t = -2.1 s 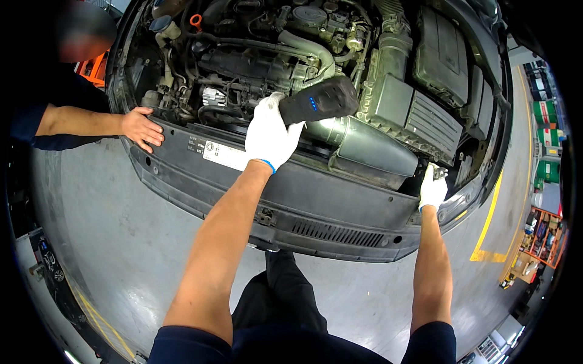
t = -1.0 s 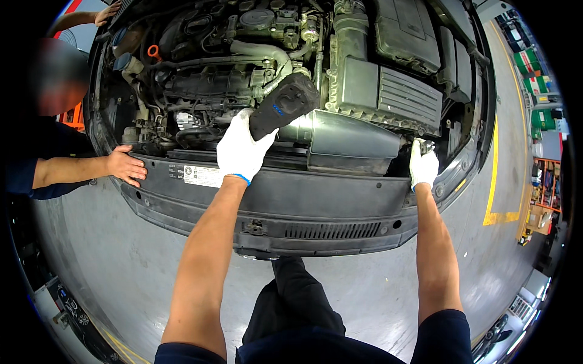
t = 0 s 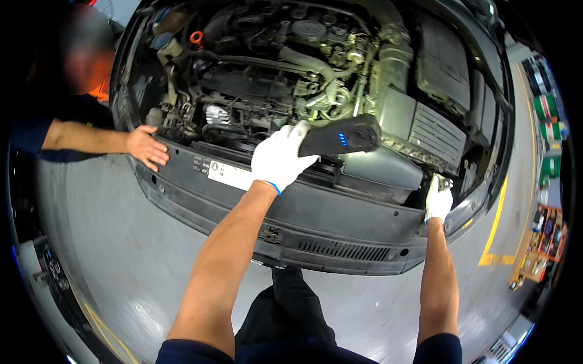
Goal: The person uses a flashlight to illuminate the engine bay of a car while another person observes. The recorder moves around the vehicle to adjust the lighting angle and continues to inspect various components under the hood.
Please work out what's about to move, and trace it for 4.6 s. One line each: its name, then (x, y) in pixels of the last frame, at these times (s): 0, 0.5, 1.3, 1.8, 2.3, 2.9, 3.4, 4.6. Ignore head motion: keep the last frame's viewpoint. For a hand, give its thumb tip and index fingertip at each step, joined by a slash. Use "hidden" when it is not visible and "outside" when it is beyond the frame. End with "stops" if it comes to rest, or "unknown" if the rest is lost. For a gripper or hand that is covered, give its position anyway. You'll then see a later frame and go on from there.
black handheld flashlight: (339, 137) (346, 137) (340, 131) (334, 125) (326, 123) (312, 116) (308, 115) (294, 103)
small metal part: (445, 183) (449, 184) (447, 186) (446, 185) (442, 185) (437, 184) (436, 183) (429, 177)
left hand: (315, 156)/(304, 126) (317, 158)/(306, 128) (318, 150)/(301, 125) (317, 147)/(297, 124) (311, 143)/(290, 125) (311, 142)/(285, 126) (308, 142)/(283, 125) (294, 132)/(272, 118)

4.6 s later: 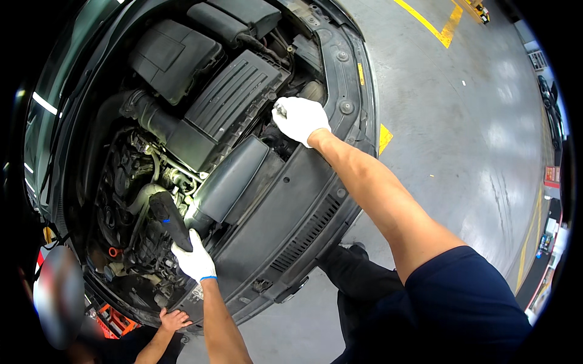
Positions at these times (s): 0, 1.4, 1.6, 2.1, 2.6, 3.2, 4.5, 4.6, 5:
black handheld flashlight: (170, 220) (188, 216) (189, 216) (193, 210) stops
small metal part: (281, 110) (286, 106) (286, 106) (295, 100) (298, 96) (299, 96) (293, 104) stops
left hand: (190, 232)/(178, 238) (203, 231)/(187, 235) (205, 230)/(188, 235) (209, 227)/(191, 233) (210, 226)/(196, 234) (211, 225)/(198, 233) stops
right hand: (276, 113)/(283, 114) (275, 107)/(286, 110) (276, 108)/(287, 109) (279, 104)/(291, 105) (282, 101)/(296, 102) (284, 100)/(297, 103) (283, 106)/(293, 107) stops

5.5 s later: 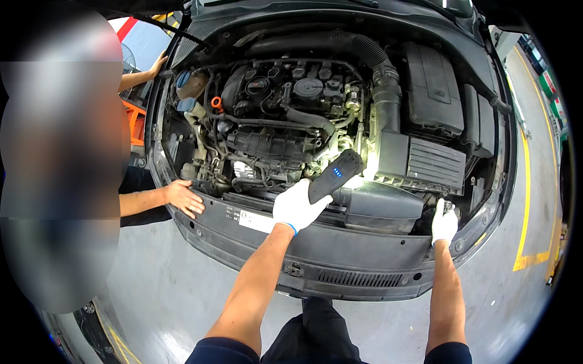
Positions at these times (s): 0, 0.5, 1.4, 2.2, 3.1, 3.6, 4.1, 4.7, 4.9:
small metal part: (448, 207) (453, 204) (458, 202) (458, 205) (458, 203) (460, 201) (463, 200) (457, 204) (453, 206)
right hand: (442, 199)/(442, 206) (446, 197)/(445, 200) (449, 195)/(448, 201) (449, 198)/(448, 204) (449, 196)/(448, 200) (450, 196)/(449, 199) (452, 194)/(452, 197) (447, 197)/(448, 203) (445, 198)/(447, 202)

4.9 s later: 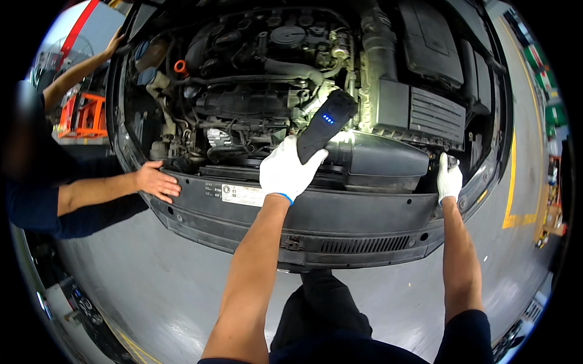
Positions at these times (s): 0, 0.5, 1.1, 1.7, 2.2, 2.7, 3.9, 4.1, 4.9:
black handheld flashlight: (325, 125) (322, 117) (325, 115) (322, 115) (314, 121) (310, 124) stops
left hand: (323, 153)/(296, 145) (321, 151)/(292, 144) (324, 149)/(294, 143) (321, 149)/(291, 137) (315, 150)/(285, 137) (312, 151)/(286, 139) stops

